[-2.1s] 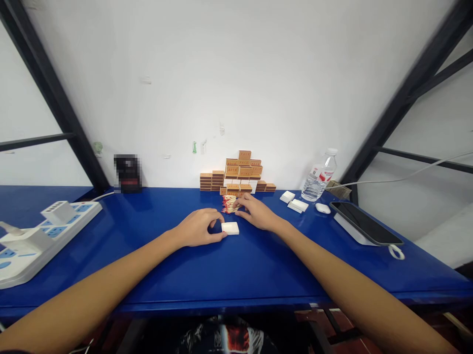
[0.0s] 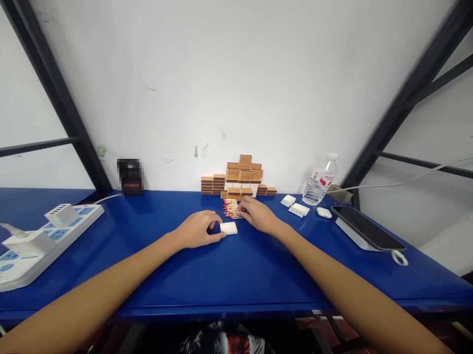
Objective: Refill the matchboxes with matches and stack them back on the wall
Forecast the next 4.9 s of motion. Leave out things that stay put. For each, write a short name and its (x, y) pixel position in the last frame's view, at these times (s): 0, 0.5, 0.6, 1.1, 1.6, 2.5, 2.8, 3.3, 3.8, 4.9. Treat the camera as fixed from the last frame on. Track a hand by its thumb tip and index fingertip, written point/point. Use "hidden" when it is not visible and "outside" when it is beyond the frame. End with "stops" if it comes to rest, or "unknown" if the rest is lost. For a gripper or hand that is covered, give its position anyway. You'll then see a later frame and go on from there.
red-tipped match: hidden hidden hidden hidden hidden hidden hidden hidden (234, 218) (227, 226)
right hand: (238, 212)/(239, 214) (228, 222)/(230, 225) (228, 224)/(229, 226) (229, 226)/(229, 228) (227, 226)/(227, 229) (241, 221)/(242, 221) (239, 216)/(242, 219) (238, 217)/(237, 217) (235, 216)/(238, 219) (232, 227)/(235, 229)

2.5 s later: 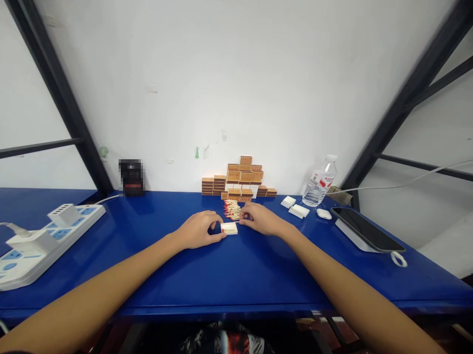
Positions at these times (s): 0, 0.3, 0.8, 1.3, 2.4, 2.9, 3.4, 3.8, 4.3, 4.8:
red-tipped match: hidden hidden hidden (235, 219) (227, 227) (227, 229) hidden hidden hidden hidden
right hand: (241, 222)/(243, 222) (240, 217)/(243, 220) (239, 218)/(238, 218) (236, 217)/(239, 220) (233, 228)/(235, 230) (232, 229)/(234, 230) (233, 223)/(235, 226) (233, 223)/(235, 226) (239, 218)/(239, 218) (240, 219)/(242, 221)

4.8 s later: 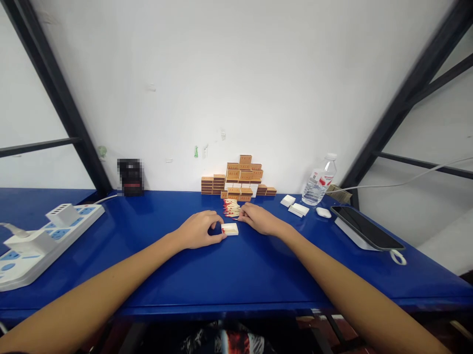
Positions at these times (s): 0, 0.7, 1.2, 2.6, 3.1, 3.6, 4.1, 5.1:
red-tipped match: (236, 217) (228, 227) (228, 228) (228, 230) hidden hidden hidden hidden
red-tipped match: hidden hidden hidden hidden (236, 218) (228, 225) (228, 229) hidden
right hand: (239, 218)/(242, 220) (228, 228)/(229, 229) (231, 224)/(233, 227) (232, 227)/(234, 228) (240, 219)/(241, 220) (231, 224)/(234, 227) (233, 227)/(236, 229) (234, 222)/(237, 225)

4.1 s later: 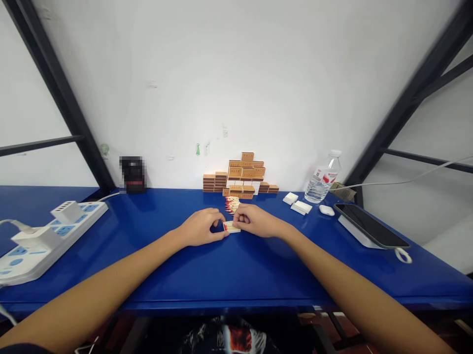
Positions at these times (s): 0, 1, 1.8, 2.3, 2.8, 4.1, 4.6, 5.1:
red-tipped match: hidden hidden hidden (241, 213) (230, 226) (231, 226) hidden hidden
right hand: (235, 224)/(237, 226) (236, 219)/(238, 223) (241, 211)/(240, 209) (245, 212)/(247, 214) (235, 224)/(236, 227) (236, 223)/(239, 226) (240, 215)/(241, 217) (235, 217)/(238, 220)

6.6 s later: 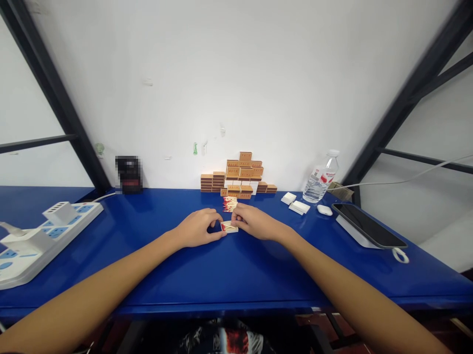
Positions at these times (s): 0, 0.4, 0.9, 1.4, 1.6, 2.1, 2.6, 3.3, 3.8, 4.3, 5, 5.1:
red-tipped match: hidden hidden (233, 214) (235, 217) (236, 217) (228, 219) (226, 225) hidden hidden hidden hidden hidden
red-tipped match: hidden hidden hidden hidden hidden hidden hidden (238, 216) (228, 223) hidden hidden hidden
red-tipped match: hidden hidden hidden hidden hidden hidden hidden hidden hidden (236, 214) (230, 219) (228, 223)
right hand: (234, 222)/(236, 225) (236, 212)/(235, 212) (237, 213)/(239, 215) (239, 218)/(241, 218) (239, 218)/(244, 220) (232, 219)/(236, 223) (229, 227)/(231, 228) (244, 217)/(246, 216) (231, 222)/(234, 223) (240, 215)/(242, 217) (234, 217)/(236, 219) (233, 221)/(235, 222)

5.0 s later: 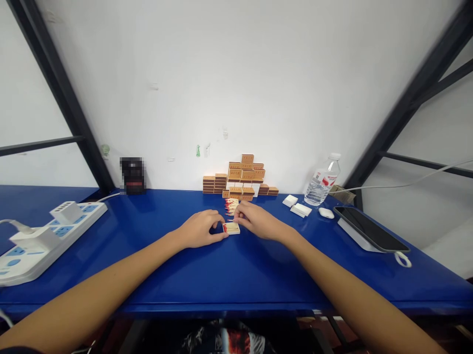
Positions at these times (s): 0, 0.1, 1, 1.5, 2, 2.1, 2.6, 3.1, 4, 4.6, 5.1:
red-tipped match: hidden hidden hidden hidden (234, 217) (234, 217) (234, 217) (233, 218) (230, 226) stops
right hand: (236, 219)/(238, 221) (234, 222)/(236, 223) (233, 219)/(236, 222) (234, 217)/(233, 217) (237, 215)/(238, 216) (237, 215)/(238, 215) (247, 212)/(248, 214) (237, 216)/(238, 218) (236, 226)/(239, 229) (234, 221)/(233, 222) (234, 225)/(235, 227)

